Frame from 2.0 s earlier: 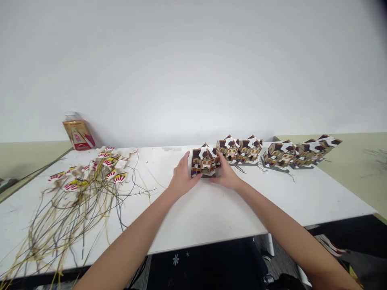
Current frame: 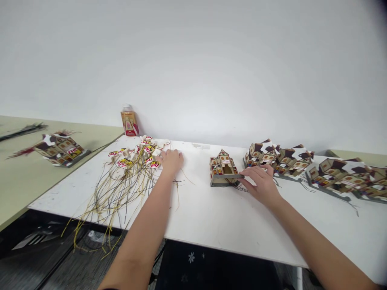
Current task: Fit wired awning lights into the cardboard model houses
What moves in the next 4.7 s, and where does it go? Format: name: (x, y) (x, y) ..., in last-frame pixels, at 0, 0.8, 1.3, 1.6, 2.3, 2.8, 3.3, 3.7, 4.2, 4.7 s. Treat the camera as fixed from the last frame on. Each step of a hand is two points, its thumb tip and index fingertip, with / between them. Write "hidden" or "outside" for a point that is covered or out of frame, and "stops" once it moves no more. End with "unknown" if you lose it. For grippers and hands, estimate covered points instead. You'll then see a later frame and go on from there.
cardboard model house with snowy roof: (224, 169) (225, 170) (234, 170) (232, 168) (229, 168) stops
red-striped wired awning light: hidden (215, 142) (233, 184) (240, 178) (256, 178) (258, 166) (266, 161) (266, 161) (263, 163) (262, 162)
left hand: (180, 154)/(178, 154) (206, 155)/(214, 137) (227, 173)/(241, 159) (230, 174)/(240, 158) (222, 169)/(233, 167) (213, 159)/(221, 157) (203, 156)/(206, 158) (214, 151)/(211, 150) (215, 152)/(211, 150) (215, 154)/(213, 153)
right hand: (241, 176)/(242, 175) (241, 176)/(241, 173) (241, 184)/(241, 170) (234, 182)/(238, 173) (246, 175)/(251, 175) (249, 168)/(259, 159) (259, 164)/(267, 157) (258, 165)/(267, 158) (255, 166)/(263, 160) (255, 166)/(263, 159)

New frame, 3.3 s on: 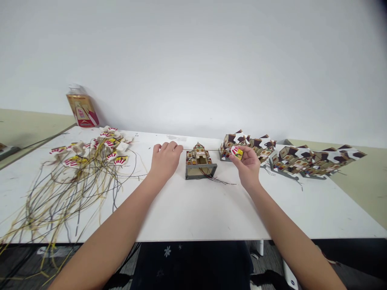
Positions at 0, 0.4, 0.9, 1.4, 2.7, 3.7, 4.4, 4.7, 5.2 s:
red-striped wired awning light: (237, 152) (236, 152) (234, 155) (233, 154) (230, 153) (223, 162) (200, 156) stops
left hand: (176, 150)/(180, 153) (186, 144)/(183, 143) (186, 145)/(183, 144) (187, 147)/(186, 147) (197, 175)/(206, 165) (202, 182)/(215, 178) (202, 165)/(200, 154) (199, 163)/(199, 154) (206, 168)/(199, 160)
right hand: (230, 156)/(238, 149) (230, 157)/(238, 150) (227, 158)/(234, 151) (227, 158)/(234, 151) (225, 156)/(231, 152) (218, 163)/(225, 162) (209, 165)/(203, 158) (204, 175)/(202, 158) (202, 176)/(203, 158)

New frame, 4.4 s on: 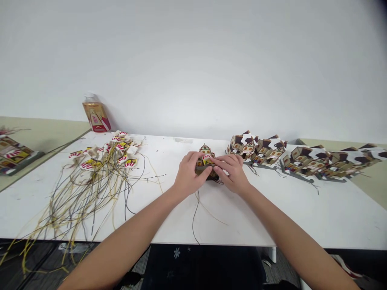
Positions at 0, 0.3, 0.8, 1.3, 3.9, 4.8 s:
cardboard model house with snowy roof: (207, 163) (206, 163) (207, 163) (206, 164) outside hidden
red-striped wired awning light: (207, 158) (207, 159) (208, 159) (208, 159) outside hidden
left hand: (209, 167)/(207, 156) (206, 165)/(206, 156) (213, 170)/(206, 162) (207, 172)/(196, 144) (71, 167)/(60, 180) (228, 162)/(224, 164)
right hand: (216, 167)/(210, 160) (211, 177)/(209, 160) (209, 179)/(210, 160) (221, 169)/(222, 166) (231, 166)/(233, 154) (226, 170)/(235, 149)

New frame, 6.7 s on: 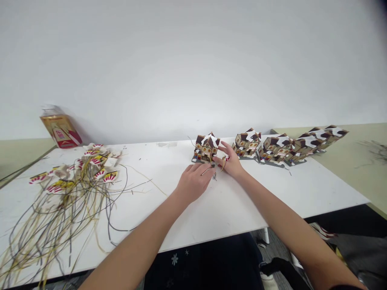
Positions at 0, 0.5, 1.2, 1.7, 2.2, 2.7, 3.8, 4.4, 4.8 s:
cardboard model house with snowy roof: (206, 149) (204, 152) (203, 153) (203, 153) (204, 154) (202, 153) (199, 151) stops
red-striped wired awning light: (226, 160) (226, 160) (225, 167) (229, 164) (231, 163) (231, 167) (233, 169) (229, 172) (227, 168)
left hand: (208, 174)/(213, 172) (213, 181)/(214, 181) (210, 176)/(217, 173) (197, 160)/(187, 142) (203, 162)/(194, 143) (203, 160)/(191, 144) (200, 155)/(187, 147) (197, 153)/(181, 147) (200, 157)/(178, 141)
right hand: (214, 157)/(220, 142) (214, 159)/(218, 144) (215, 166)/(212, 162) (215, 161)/(215, 161) (219, 159)/(219, 159) (219, 161)/(219, 161) (220, 161)/(222, 163) (216, 168)/(217, 170) (215, 164)/(215, 164)

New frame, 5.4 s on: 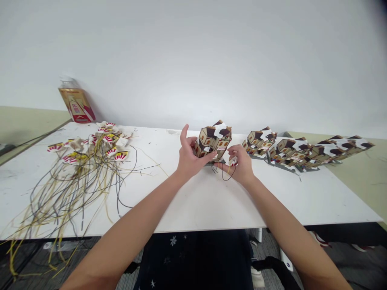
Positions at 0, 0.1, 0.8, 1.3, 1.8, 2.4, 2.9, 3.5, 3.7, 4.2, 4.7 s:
cardboard model house with snowy roof: (214, 143) (213, 142) (202, 137) (200, 136) (200, 136) (198, 132) (197, 130) (209, 139) (211, 143) (211, 145) (208, 144)
red-striped wired awning light: (233, 160) (233, 160) (236, 154) (235, 152) (234, 153) (239, 155) (240, 155) (231, 162) (226, 162) (226, 158) (229, 152)
left hand: (216, 154)/(187, 125) (215, 153)/(186, 126) (204, 142)/(176, 130) (203, 141)/(175, 130) (203, 141)/(175, 130) (203, 142)/(171, 121) (203, 143)/(170, 119) (212, 150)/(185, 125) (213, 151)/(190, 131) (213, 151)/(191, 134) (212, 149)/(190, 136)
right hand: (216, 165)/(227, 152) (216, 165)/(228, 151) (229, 160)/(237, 146) (231, 156)/(236, 146) (233, 155)/(229, 141) (238, 152)/(230, 144) (234, 155)/(225, 152) (228, 159)/(221, 155) (224, 161)/(219, 155) (218, 164)/(228, 148) (228, 153)/(235, 143)

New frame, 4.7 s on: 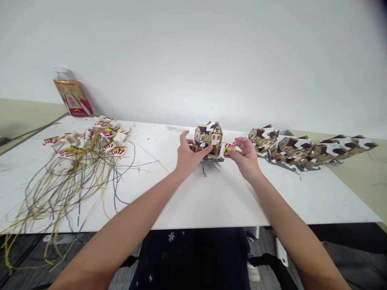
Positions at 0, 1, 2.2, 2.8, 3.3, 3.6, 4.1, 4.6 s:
cardboard model house with snowy roof: (208, 141) (211, 142) (214, 142) (214, 142) (215, 144) (216, 146) stops
red-striped wired awning light: (229, 149) (220, 157) (221, 152) (221, 151) (220, 155) (222, 158) stops
left hand: (211, 146)/(189, 132) (214, 151)/(194, 132) (215, 157)/(203, 132) (216, 158)/(202, 134) (220, 160)/(206, 137) (218, 161)/(208, 138) (219, 162)/(212, 138) (218, 160)/(213, 138)
right hand: (228, 151)/(236, 140) (218, 160)/(226, 149) (221, 156)/(232, 145) (220, 154)/(233, 140) (216, 160)/(221, 145) (214, 164)/(220, 145) (215, 165)/(225, 145) (220, 163)/(225, 149)

